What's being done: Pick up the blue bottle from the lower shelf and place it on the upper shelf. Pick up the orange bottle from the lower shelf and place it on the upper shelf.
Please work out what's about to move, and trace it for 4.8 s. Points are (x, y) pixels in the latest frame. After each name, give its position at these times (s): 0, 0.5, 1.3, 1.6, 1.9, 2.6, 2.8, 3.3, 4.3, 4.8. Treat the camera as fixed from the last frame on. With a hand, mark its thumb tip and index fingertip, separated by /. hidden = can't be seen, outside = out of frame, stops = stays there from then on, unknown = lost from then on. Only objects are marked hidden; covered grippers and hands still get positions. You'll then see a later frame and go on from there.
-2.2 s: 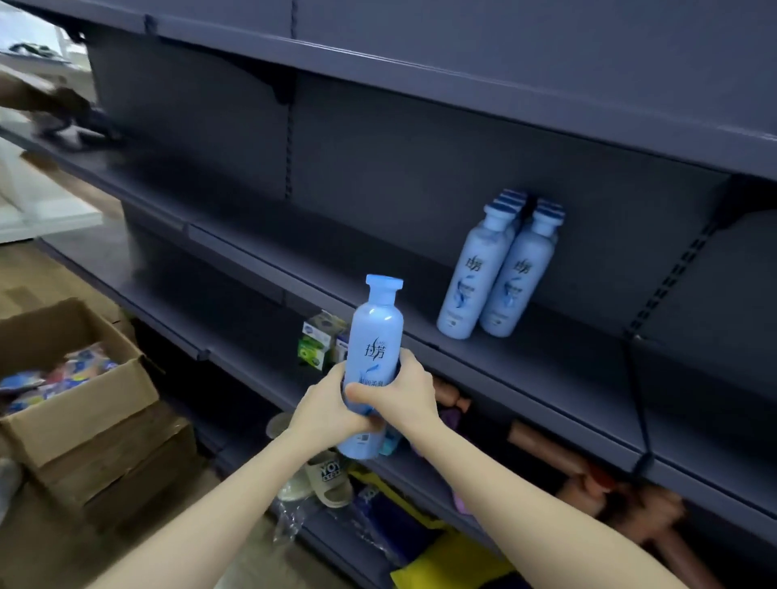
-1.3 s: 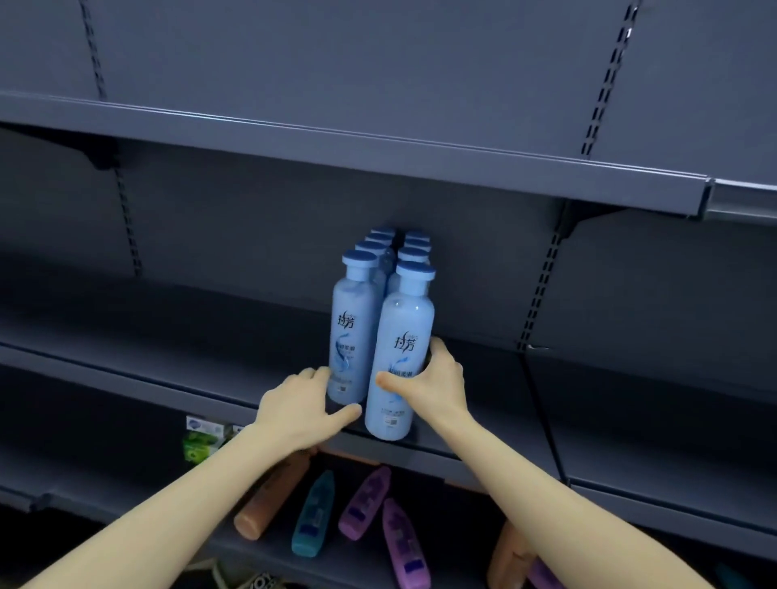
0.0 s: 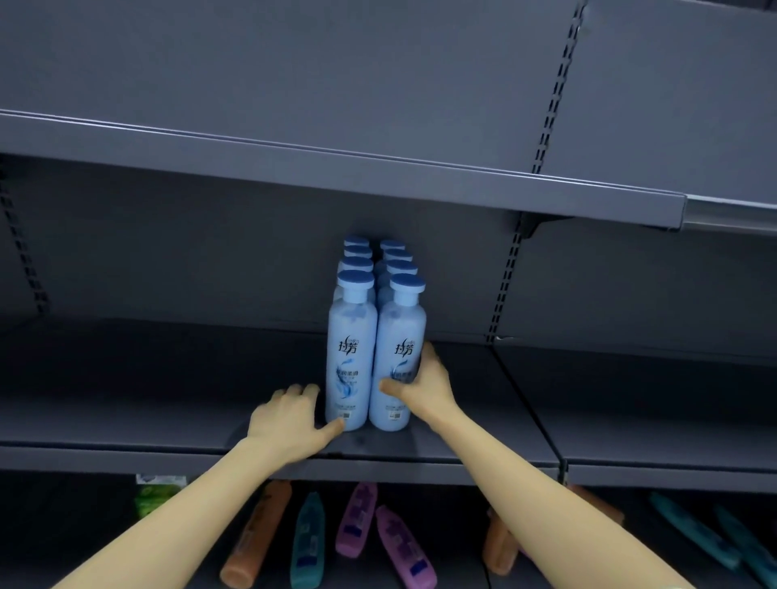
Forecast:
left hand: (345, 413)/(317, 383) (347, 440)/(327, 404) (408, 536)/(384, 481) (452, 573)/(424, 507) outside/(489, 562) outside outside outside outside/(615, 561) outside/(606, 554)
right hand: (381, 383)/(400, 352) (389, 421)/(405, 404) (448, 537)/(468, 493) (498, 577)/(515, 528) outside outside outside outside outside/(690, 587) outside/(665, 564)

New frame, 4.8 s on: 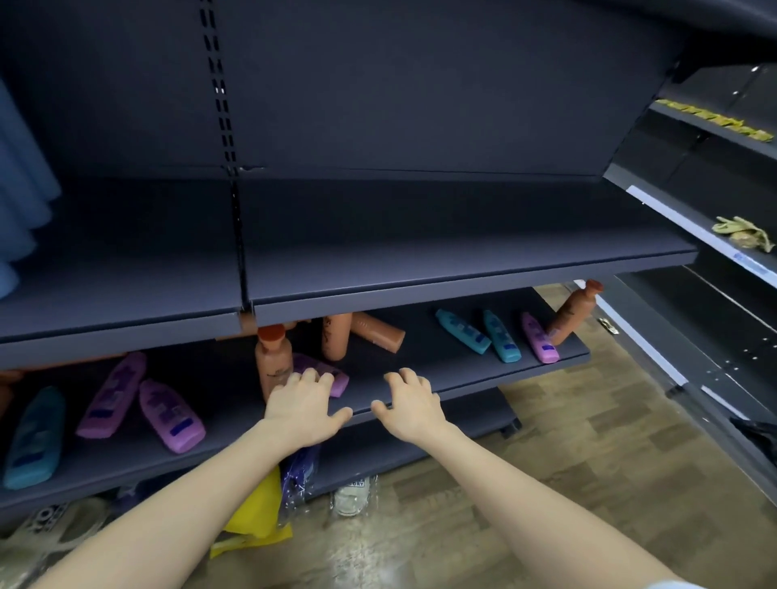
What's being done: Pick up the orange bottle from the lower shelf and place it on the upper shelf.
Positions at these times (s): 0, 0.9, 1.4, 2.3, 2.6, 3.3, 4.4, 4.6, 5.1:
orange shampoo bottle: (274, 362) (274, 362) (274, 362) (274, 362) (273, 365) (282, 379) (380, 419) (404, 414) (403, 350)
left hand: (353, 404)/(330, 377) (325, 460)/(293, 449) (309, 481)/(282, 474) (288, 446)/(269, 429) (281, 425)/(260, 406) (280, 432)/(236, 417) (362, 476)/(365, 441) (384, 479)/(380, 445) (403, 411)/(370, 366)
right hand: (373, 398)/(386, 372) (339, 441)/(340, 416) (328, 472)/(331, 447) (303, 436)/(303, 413) (266, 395)/(295, 357) (270, 386)/(286, 366) (400, 420)/(362, 399) (412, 414)/(363, 386) (387, 367)/(365, 331)

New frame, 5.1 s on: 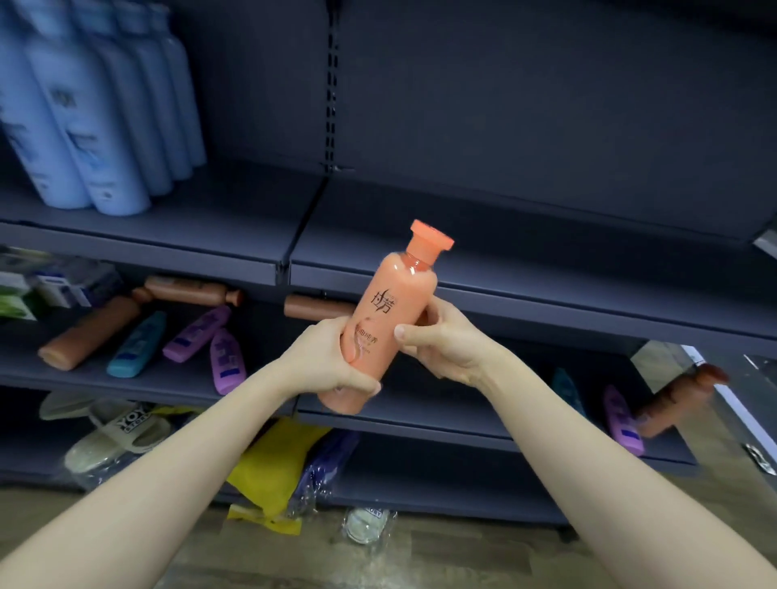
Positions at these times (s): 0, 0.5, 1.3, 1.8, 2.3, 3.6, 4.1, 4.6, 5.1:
orange shampoo bottle: (385, 318) (204, 238) outside outside (186, 123) (251, 106) stops
left hand: (382, 393)/(373, 348) (250, 322)/(217, 279) outside (42, 224)/(24, 171) (206, 193)/(201, 167) (245, 183)/(235, 167) (245, 185)/(235, 171) (243, 187)/(234, 174) (245, 199)/(237, 183)
right hand: (377, 341)/(376, 311) (175, 270)/(221, 221) outside outside (164, 139)/(203, 113) (234, 123)/(262, 105) (239, 122)/(264, 100) (239, 120)/(268, 101) (255, 177)/(279, 167)

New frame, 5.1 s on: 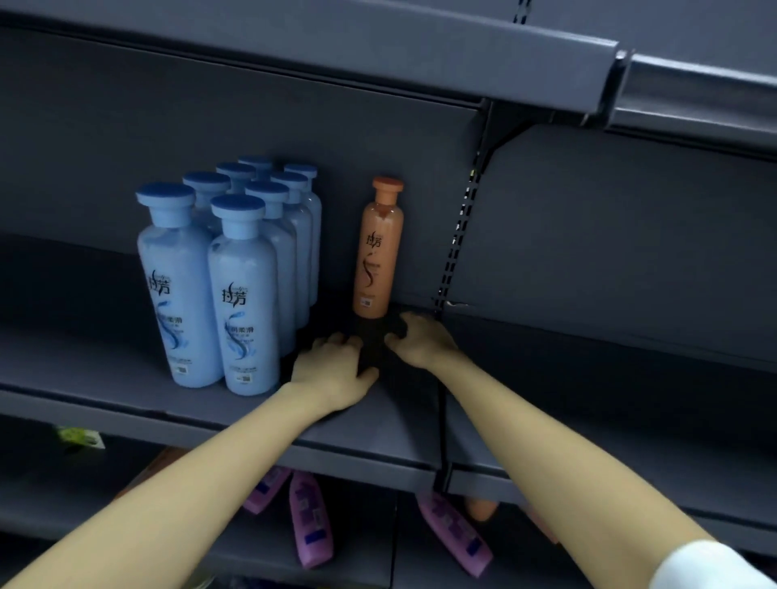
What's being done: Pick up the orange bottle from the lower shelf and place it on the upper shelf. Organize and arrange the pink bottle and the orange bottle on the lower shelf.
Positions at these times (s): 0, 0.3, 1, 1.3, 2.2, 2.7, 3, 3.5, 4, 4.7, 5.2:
pink bottle: (454, 532) (454, 532) (454, 532) (454, 532) (454, 532) (454, 532) (454, 532) (454, 532) (449, 524) (368, 510) (365, 518)
left hand: (379, 364)/(361, 337) (375, 400)/(358, 362) (372, 586)/(351, 514) outside/(384, 554) outside/(530, 582) outside outside outside outside/(447, 556) (383, 560)/(369, 526) (427, 555)/(411, 520)
right hand: (383, 332)/(399, 312) (377, 380)/(394, 352) (391, 580)/(420, 530) outside outside outside outside outside (461, 565)/(471, 534) (385, 543)/(390, 516) (429, 556)/(439, 512)

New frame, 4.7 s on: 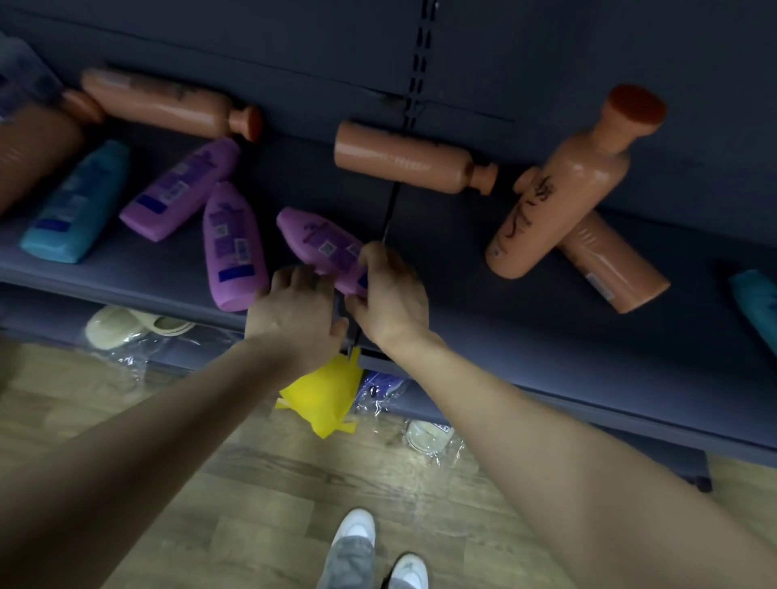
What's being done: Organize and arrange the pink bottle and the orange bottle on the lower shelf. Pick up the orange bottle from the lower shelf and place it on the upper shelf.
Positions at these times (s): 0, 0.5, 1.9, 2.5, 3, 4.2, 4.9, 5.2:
orange shampoo bottle: (566, 188) (566, 188) (585, 217) (613, 286) (141, 403) hidden hidden hidden
left hand: (345, 313)/(328, 270) (414, 312)/(394, 265) (565, 275)/(519, 231) (514, 322)/(477, 296) (221, 463)/(162, 354) unknown
right hand: (350, 292)/(363, 260) (418, 314)/(444, 260) (576, 337)/(587, 306) (500, 285)/(516, 281) (135, 433)/(226, 303) unknown

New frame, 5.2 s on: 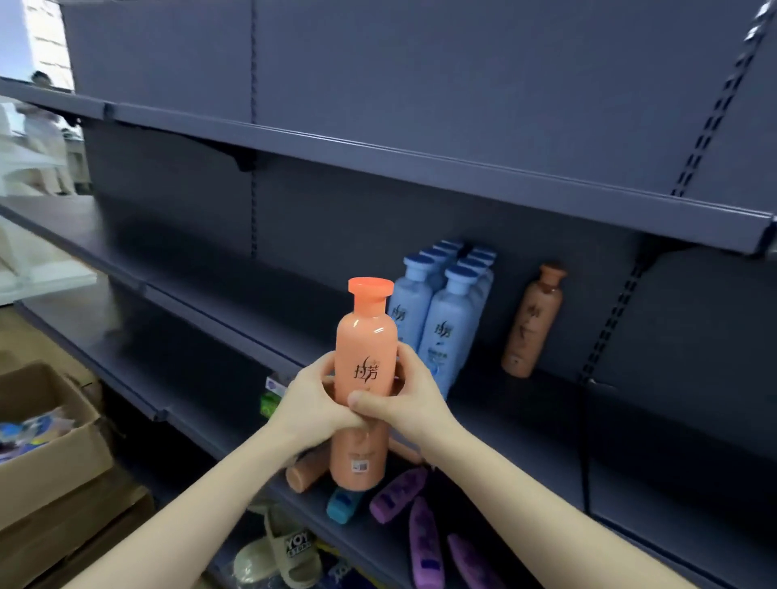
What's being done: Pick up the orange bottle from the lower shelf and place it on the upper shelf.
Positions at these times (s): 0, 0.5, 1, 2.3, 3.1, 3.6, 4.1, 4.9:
orange shampoo bottle: (364, 383) (504, 377) (560, 371) (574, 338) (570, 328) stops
left hand: (369, 425)/(370, 371) (499, 416)/(503, 369) (549, 411)/(561, 367) (532, 405)/(529, 375) (533, 409)/(531, 382) (536, 414)/(533, 386) (530, 436)/(520, 402) (421, 478)/(405, 437)
right hand: (346, 404)/(364, 353) (482, 389)/(500, 346) (539, 384)/(566, 351) (561, 347)/(578, 330) (563, 340)/(576, 319) (563, 341)/(576, 324) (543, 392)/(547, 380) (429, 464)/(440, 432)

